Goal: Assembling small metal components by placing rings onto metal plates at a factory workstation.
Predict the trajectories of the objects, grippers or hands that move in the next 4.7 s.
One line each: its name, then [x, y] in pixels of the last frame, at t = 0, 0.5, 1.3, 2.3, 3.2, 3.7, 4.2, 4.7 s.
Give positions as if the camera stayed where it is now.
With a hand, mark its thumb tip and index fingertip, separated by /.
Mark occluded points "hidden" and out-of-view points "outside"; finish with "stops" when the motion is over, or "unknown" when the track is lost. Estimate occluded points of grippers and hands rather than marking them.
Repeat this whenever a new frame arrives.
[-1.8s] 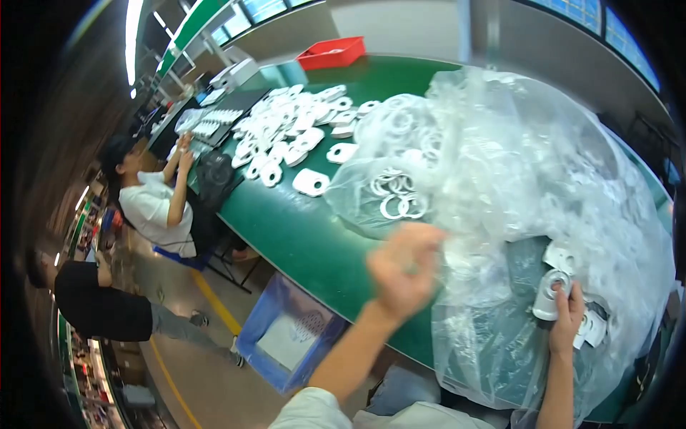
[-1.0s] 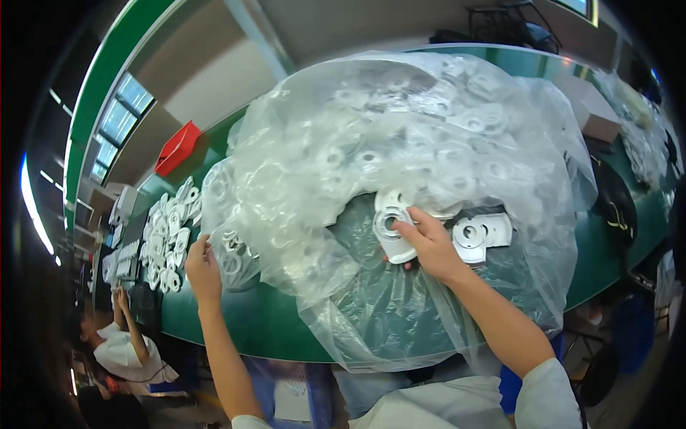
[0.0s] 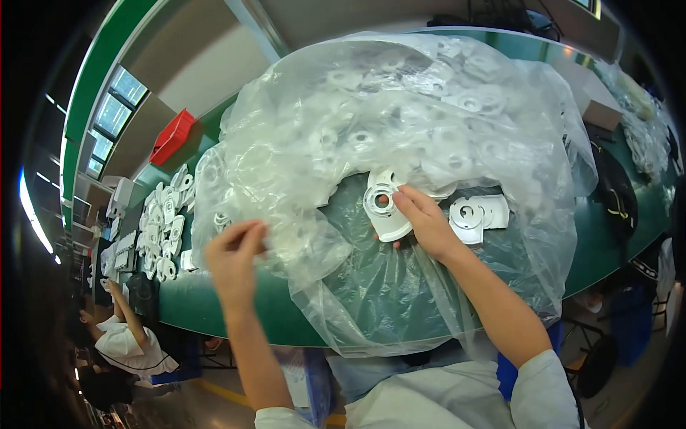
white metal plate with round hole: [387, 211] [388, 214] [389, 214] [389, 222] [384, 223] [383, 225] [391, 243] [391, 238]
white ring: [294, 242] [379, 203] [382, 202] [381, 201] [383, 212] [383, 216] [383, 234] [387, 229]
left hand: [259, 225]/[261, 223] [364, 196]/[363, 200] [367, 204]/[370, 197] [371, 207]/[372, 192] [372, 216]/[375, 207] [373, 219]/[375, 211] [369, 230]/[373, 216] [375, 224]/[377, 220]
right hand: [396, 192]/[379, 201] [395, 196]/[380, 202] [389, 216]/[382, 195] [392, 202]/[382, 215] [387, 218]/[393, 221] [386, 221]/[390, 225] [395, 212]/[397, 233] [391, 223]/[393, 224]

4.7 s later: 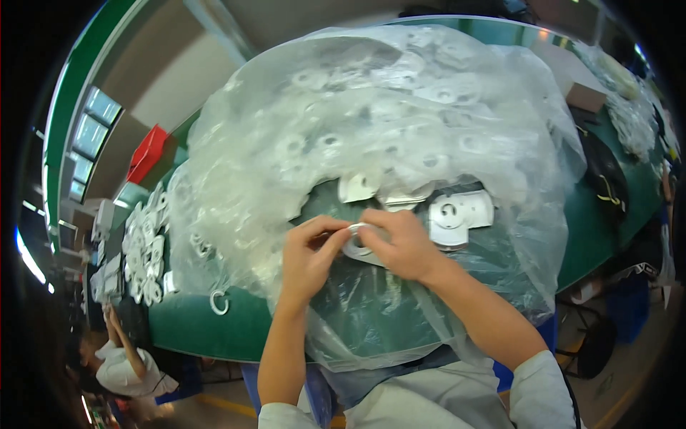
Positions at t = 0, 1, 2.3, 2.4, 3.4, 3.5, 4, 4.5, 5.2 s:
white metal plate with round hole: [364, 247] [332, 223] [150, 294] [150, 294] hidden hidden hidden hidden hidden
white ring: [359, 238] [332, 221] hidden hidden hidden hidden hidden hidden hidden
white metal plate with round hole: hidden hidden hidden hidden hidden hidden hidden [322, 171] [369, 271]
left hand: [345, 233]/[347, 229] [339, 237]/[326, 204] [147, 283]/[137, 278] [149, 283]/[139, 276] [353, 223]/[361, 205] [366, 214]/[376, 185] [328, 177]/[320, 153] [321, 187]/[313, 169] [372, 280]/[348, 246]
right hand: [362, 232]/[365, 232] [336, 212]/[342, 217] [365, 218]/[357, 224] [365, 218]/[357, 225] [438, 249]/[416, 249] [521, 228]/[507, 229] [534, 162]/[536, 154] [557, 144]/[558, 142] [393, 228]/[388, 230]

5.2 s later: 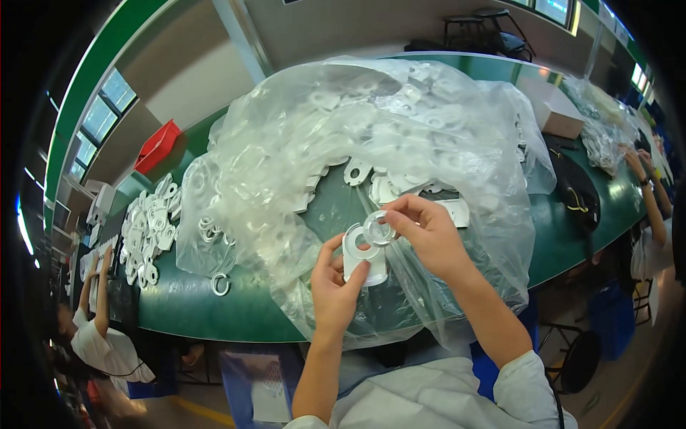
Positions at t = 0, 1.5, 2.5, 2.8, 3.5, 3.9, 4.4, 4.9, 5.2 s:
white ring: [220, 284] [253, 276] [325, 246] [326, 248] [327, 249] [323, 258] [329, 263] [329, 246] [324, 248]
white metal plate with round hole: [364, 255] [331, 253] [334, 255] [333, 255] [336, 259] [333, 270] [338, 274] [336, 254] [331, 255]
round silver metal insert: [378, 227] [324, 244] [327, 246] [326, 248] [329, 251] [325, 263] [330, 265] [329, 246] [325, 248]
left hand: [367, 262]/[349, 234] [242, 279]/[240, 269] [311, 249]/[306, 239] [311, 250]/[310, 244] [313, 254]/[311, 247] [316, 256]/[314, 240] [320, 250]/[319, 248] [331, 263]/[319, 237] [329, 264]/[317, 239]
right hand: [388, 215]/[383, 218] [333, 231]/[319, 245] [332, 255]/[316, 240] [332, 259]/[317, 243] [329, 253]/[319, 248] [327, 250]/[318, 258] [329, 242]/[332, 267] [340, 256]/[325, 246] [337, 260]/[324, 246]

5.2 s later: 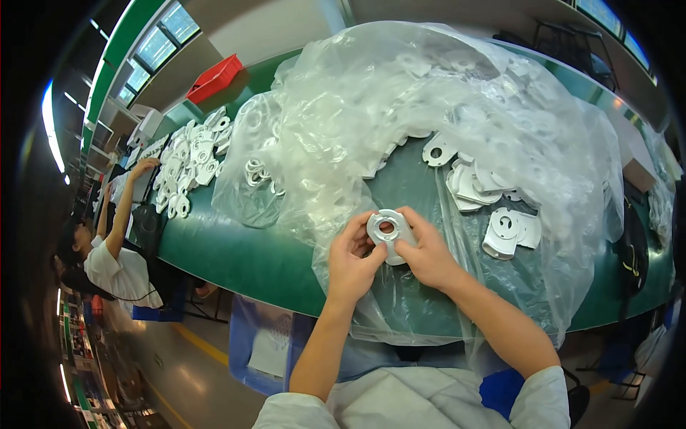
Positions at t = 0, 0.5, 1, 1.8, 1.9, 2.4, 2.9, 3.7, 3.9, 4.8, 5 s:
white ring: [386, 226] [224, 236] hidden hidden hidden hidden hidden hidden hidden hidden hidden
white metal plate with round hole: [391, 236] [233, 238] hidden hidden hidden hidden hidden hidden hidden hidden hidden
round silver metal insert: [387, 226] [224, 236] hidden hidden hidden hidden hidden hidden hidden hidden hidden
white metal plate with round hole: hidden hidden hidden [421, 205] [429, 218] [437, 222] [432, 209] [413, 217] [412, 210] [402, 219] [405, 219]
round silver metal insert: hidden hidden hidden hidden hidden [446, 209] [426, 191] [410, 205] [409, 197] [397, 207] [399, 206]
white ring: hidden hidden hidden hidden hidden hidden hidden [276, 192] [253, 183] [396, 202] [398, 205]
left hand: [386, 244]/[380, 214] [217, 240]/[219, 238] [340, 163]/[345, 155] [410, 187]/[415, 177] [417, 193]/[424, 187] [424, 188]/[438, 198] [420, 191]/[429, 182] [281, 193]/[277, 185] [244, 186]/[246, 181] [400, 194]/[399, 185] [402, 198]/[403, 186]
right hand: [397, 243]/[386, 223] [400, 238]/[386, 222] [389, 250]/[381, 239] [591, 190]/[593, 188] [599, 191]/[602, 190] [460, 229]/[464, 214] [435, 218]/[436, 191] [410, 220]/[402, 197] [409, 212]/[400, 196] [402, 215]/[390, 204] [403, 223]/[393, 202]

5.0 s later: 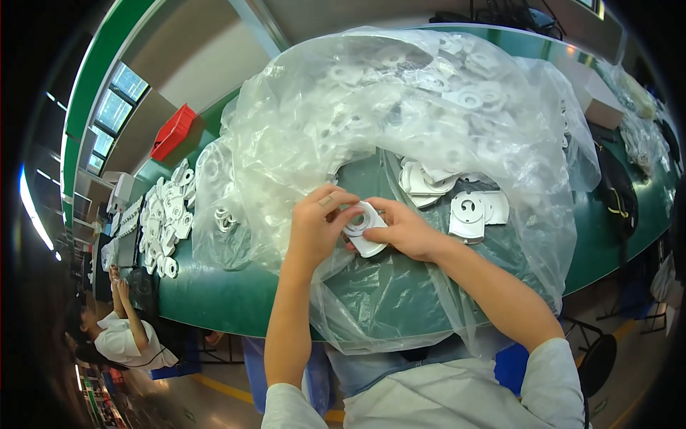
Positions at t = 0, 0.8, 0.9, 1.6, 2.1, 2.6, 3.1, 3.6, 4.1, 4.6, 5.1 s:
white metal plate with round hole: [366, 230] [367, 217] [370, 216] [373, 222] [369, 236] [374, 218] [357, 235] [159, 269] hidden hidden hidden
round silver metal insert: [357, 219] [359, 206] [363, 204] [365, 212] [361, 227] [368, 208] [348, 225] hidden hidden hidden hidden
white ring: [355, 218] [358, 204] [362, 204] [364, 203] [361, 222] [368, 205] [347, 224] hidden hidden hidden hidden
white metal plate with round hole: [466, 216] [466, 216] [466, 216] [466, 216] [466, 216] [466, 216] [466, 216] [466, 216] [466, 216] [424, 208] [389, 200]
round silver metal insert: hidden hidden hidden hidden hidden hidden hidden hidden hidden [559, 158] [382, 175]
left hand: [357, 210]/[354, 199] [344, 203]/[349, 196] [347, 203]/[351, 195] [353, 209]/[355, 192] [353, 209]/[353, 209] [359, 214]/[361, 187] [335, 227]/[339, 215] [170, 262]/[155, 257] [466, 242]/[454, 207] [408, 222]/[420, 202] [385, 204]/[376, 173]
right hand: [364, 234]/[351, 216] [367, 220]/[354, 202] [367, 218]/[355, 203] [374, 197]/[358, 210] [367, 206]/[364, 234] [377, 213]/[360, 213] [372, 228]/[360, 217] [351, 231]/[347, 237] [563, 191]/[558, 188] [566, 174]/[569, 171] [409, 185]/[389, 171]

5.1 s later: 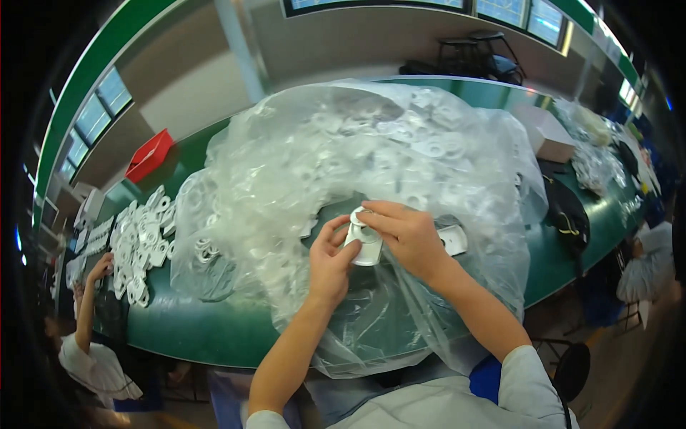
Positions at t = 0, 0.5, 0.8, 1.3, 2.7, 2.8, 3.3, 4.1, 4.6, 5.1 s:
round silver metal insert: [360, 217] [355, 225] [367, 228] [367, 237] [359, 241] stops
white ring: hidden hidden hidden hidden hidden hidden [321, 242] [356, 237] stops
left hand: [359, 242]/[350, 216] [353, 240]/[341, 214] [358, 246]/[348, 216] [363, 238]/[355, 221] [188, 255]/[187, 252] [181, 247]/[182, 244] [305, 227]/[312, 223] [343, 232]/[343, 225] [347, 232]/[347, 221] [345, 235]/[348, 229]
right hand: [382, 224]/[366, 213] [367, 247]/[360, 229] [375, 226]/[377, 221] [372, 235]/[365, 218] [359, 243]/[351, 238] [365, 237]/[355, 235] [371, 226]/[354, 230] [363, 247]/[351, 232] [365, 248]/[354, 221] [365, 251]/[354, 227]

